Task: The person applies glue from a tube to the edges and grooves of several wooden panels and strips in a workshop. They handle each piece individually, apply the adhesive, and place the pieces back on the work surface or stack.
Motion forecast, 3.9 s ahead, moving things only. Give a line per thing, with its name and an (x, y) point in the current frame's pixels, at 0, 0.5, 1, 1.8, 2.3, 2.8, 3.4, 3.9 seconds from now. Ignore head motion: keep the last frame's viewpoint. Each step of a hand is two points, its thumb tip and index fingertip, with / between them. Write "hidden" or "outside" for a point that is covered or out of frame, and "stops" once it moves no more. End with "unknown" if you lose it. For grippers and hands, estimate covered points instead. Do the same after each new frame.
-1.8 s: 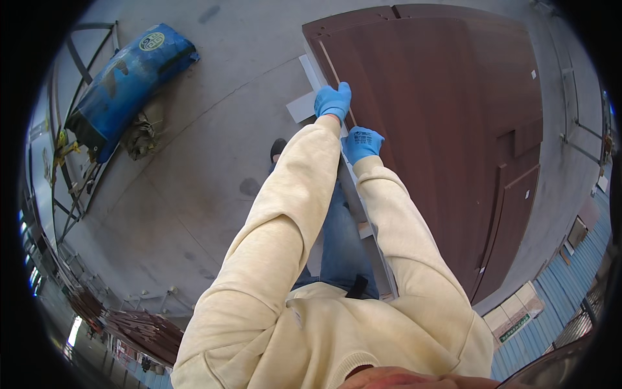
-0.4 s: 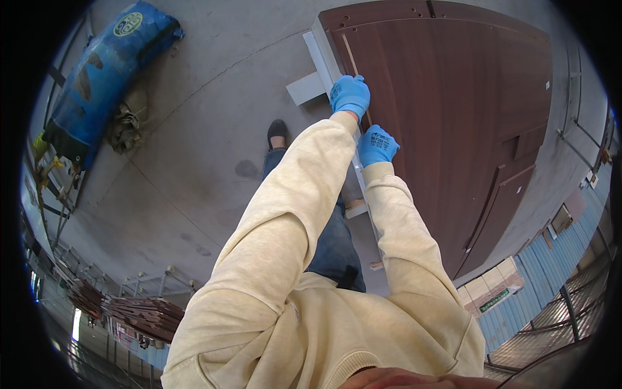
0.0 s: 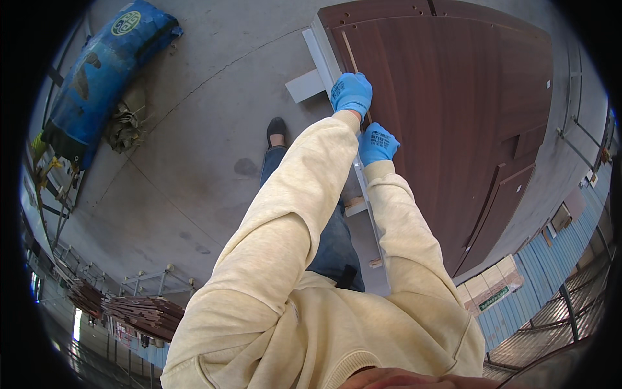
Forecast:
left hand: (360, 73)/(358, 86) (358, 74)/(357, 86) (358, 73)/(355, 84) (279, 184)/(278, 182) (284, 185)/(281, 180) stops
right hand: (368, 134)/(371, 133) (367, 135)/(371, 133) (365, 134)/(371, 134) (356, 60)/(357, 63) (351, 49)/(352, 54) (352, 48)/(352, 52) (350, 44)/(351, 48) (350, 38)/(350, 42)

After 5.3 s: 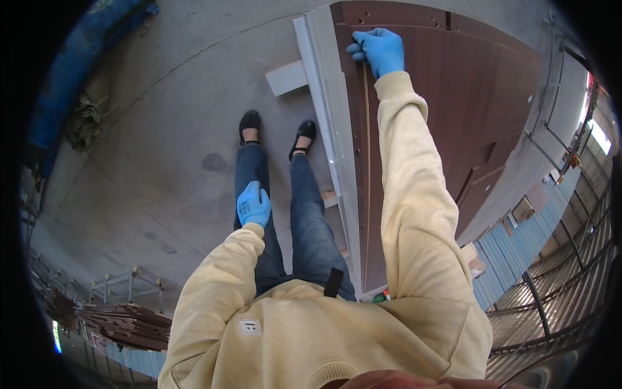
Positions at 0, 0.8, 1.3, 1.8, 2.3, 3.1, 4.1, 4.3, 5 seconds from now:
left hand: (263, 189)/(259, 182) (264, 190)/(259, 183) (265, 188)/(262, 183) (212, 257)/(171, 219) (76, 302)/(45, 259) unknown
right hand: (358, 35)/(357, 39) (361, 45)/(360, 49) (359, 33)/(358, 36) (212, 172)/(209, 174) (111, 204)/(116, 194) unknown

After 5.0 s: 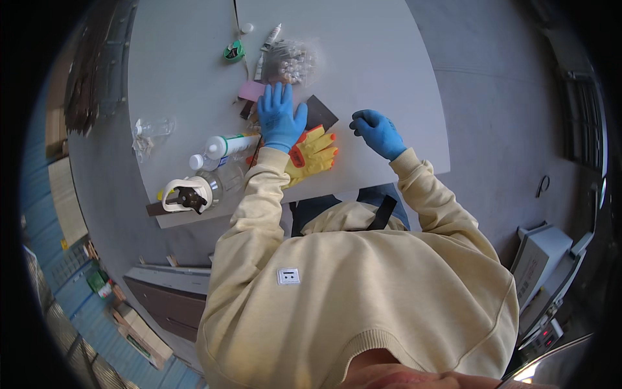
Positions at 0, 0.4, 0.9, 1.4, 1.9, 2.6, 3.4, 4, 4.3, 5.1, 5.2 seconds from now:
brown glue tube with white nozzle: hidden hidden hidden hidden hidden (328, 59) (347, 100) (349, 103) (352, 121) (318, 188) (303, 206)
left hand: (304, 105)/(289, 86) (303, 86)/(282, 79) (280, 75)/(275, 69) (280, 78)/(275, 67) (277, 80)/(273, 68) (313, 64)/(313, 44) (350, 103)/(347, 100) (355, 101)/(351, 95) (366, 117)/(362, 115) (326, 191)/(317, 174) (313, 209)/(303, 193)
right hand: (360, 121)/(356, 119) (341, 79)/(338, 76) (294, 74)/(301, 73) (300, 76)/(301, 76) (312, 75)/(317, 76) (350, 68)/(352, 73) (358, 85)/(356, 93) (362, 92)/(360, 100) (362, 106)/(360, 112) (323, 175)/(332, 183) (309, 193)/(318, 200)

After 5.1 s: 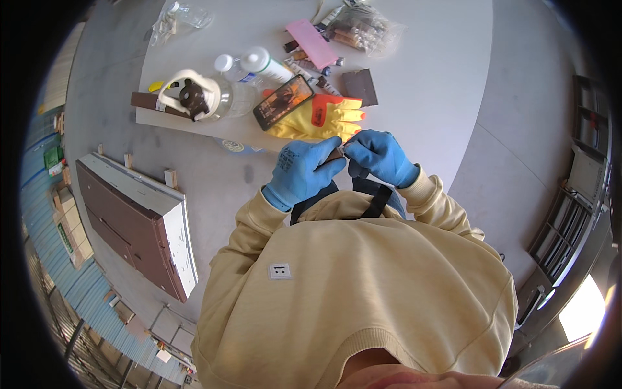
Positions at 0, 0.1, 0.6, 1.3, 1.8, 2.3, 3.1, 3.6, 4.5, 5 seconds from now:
brown glue tube with white nozzle: (332, 155) (308, 165) (200, 229) (128, 241) (100, 222) (75, 200) (57, 173) (68, 195) (95, 228) (125, 223)
left hand: (340, 162)/(339, 141) (317, 173)/(315, 152) (187, 219)/(205, 213) (126, 242)/(120, 230) (99, 225)/(95, 213) (78, 201)/(75, 194) (63, 175)/(62, 166) (70, 196)/(70, 194) (99, 233)/(99, 228) (136, 231)/(134, 225)
right hand: (346, 146)/(348, 157) (322, 155)/(325, 166) (191, 198)/(199, 199) (131, 236)/(132, 230) (99, 225)/(95, 228) (76, 201)/(74, 203) (57, 173)/(57, 173) (66, 194)/(66, 197) (95, 231)/(97, 235) (129, 226)/(129, 226)

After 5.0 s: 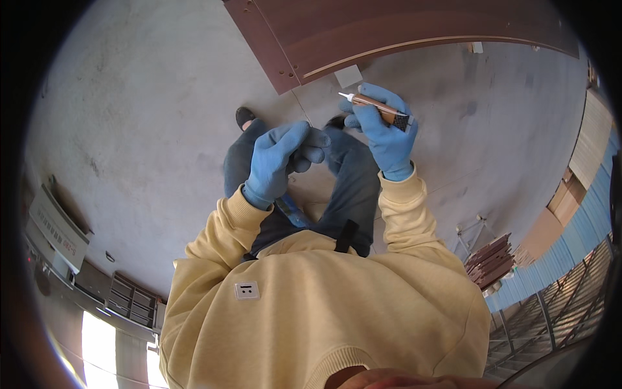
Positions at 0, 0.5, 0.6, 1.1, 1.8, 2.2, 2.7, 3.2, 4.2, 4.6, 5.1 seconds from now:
brown glue tube with white nozzle: (380, 109) (350, 94) (346, 95) (339, 96) (337, 92) (334, 92) (335, 93) (338, 93) (342, 91) (347, 91) (346, 89)
left hand: (300, 123)/(319, 133) (327, 94)/(339, 95) (327, 95)/(338, 94) (321, 95)/(331, 98) (319, 92)/(328, 96) (317, 94)/(325, 97) (317, 92)/(326, 96) (319, 92)/(327, 97) (323, 91)/(331, 95) (328, 89)/(337, 93) (328, 88)/(336, 93)
right hand: (358, 104)/(362, 86) (335, 87)/(342, 80) (333, 89)/(341, 81) (326, 90)/(331, 82) (327, 88)/(330, 79) (323, 88)/(326, 79) (323, 87)/(328, 80) (324, 87)/(330, 80) (328, 84)/(333, 78) (335, 83)/(341, 77) (333, 82)/(339, 76)

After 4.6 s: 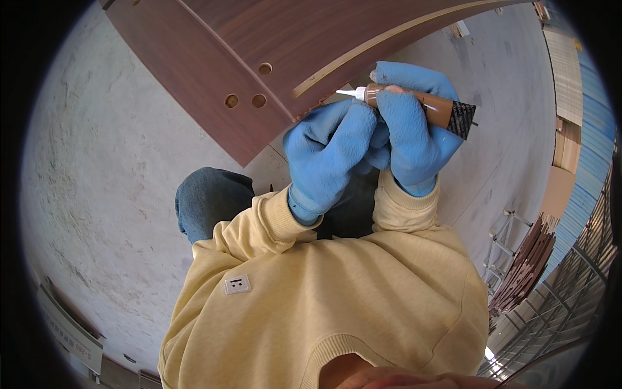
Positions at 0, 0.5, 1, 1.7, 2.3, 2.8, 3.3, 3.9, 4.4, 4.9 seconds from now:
brown glue tube with white nozzle: (419, 106) (415, 102) (444, 107) (479, 180) (420, 191) (413, 186) (421, 171) (427, 150) (423, 143) (397, 135)
small white tube cap: hidden hidden hidden (382, 147) (393, 147) (394, 145) (397, 140) (399, 135) (440, 135) (488, 137)
left hand: (360, 116)/(379, 122) (358, 114)/(378, 122) (375, 117)/(394, 110) (333, 98)/(406, 100) (351, 120)/(402, 95) (353, 124)/(403, 97) (379, 148)/(412, 103) (394, 129)/(408, 118) (391, 134)/(401, 135) (390, 134)/(392, 122)
right hand: (379, 93)/(389, 73) (375, 92)/(386, 72) (415, 96)/(423, 72) (468, 179)/(475, 143) (396, 176)/(408, 168) (388, 169)/(399, 164) (396, 159)/(410, 147) (410, 144)/(412, 132) (408, 138)/(403, 123) (391, 147)/(407, 118)

